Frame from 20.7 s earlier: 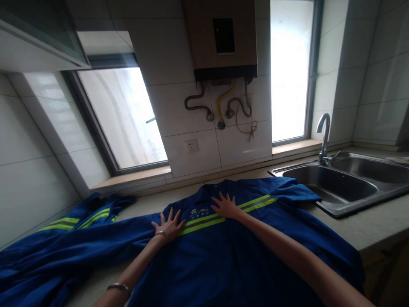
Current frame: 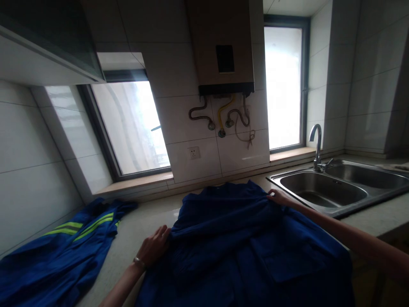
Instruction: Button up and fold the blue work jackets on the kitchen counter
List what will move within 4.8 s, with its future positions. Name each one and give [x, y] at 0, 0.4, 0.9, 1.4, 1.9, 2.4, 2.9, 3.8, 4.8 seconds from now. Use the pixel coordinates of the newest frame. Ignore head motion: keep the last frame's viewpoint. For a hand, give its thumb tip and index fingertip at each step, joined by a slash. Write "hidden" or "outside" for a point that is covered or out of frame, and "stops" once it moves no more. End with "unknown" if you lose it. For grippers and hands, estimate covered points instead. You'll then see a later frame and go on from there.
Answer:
right hand: [267, 195]/[269, 195] [267, 202]/[269, 202] [271, 204]/[269, 201] [272, 202]/[268, 200] [273, 200]/[270, 199] [272, 199]/[273, 198] unknown

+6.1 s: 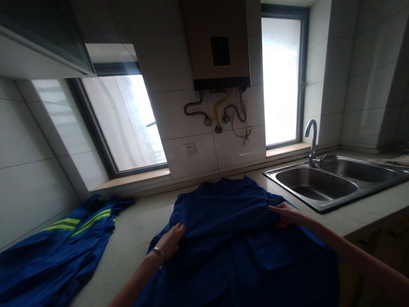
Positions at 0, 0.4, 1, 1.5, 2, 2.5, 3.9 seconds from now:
left hand: [172, 239]/[183, 235] [180, 232]/[184, 231] [188, 218]/[186, 211] [201, 210]/[198, 203] [210, 218]/[208, 208] [211, 224]/[211, 214] unknown
right hand: [269, 208]/[274, 213] [263, 198]/[271, 202] [244, 216]/[241, 206] unknown

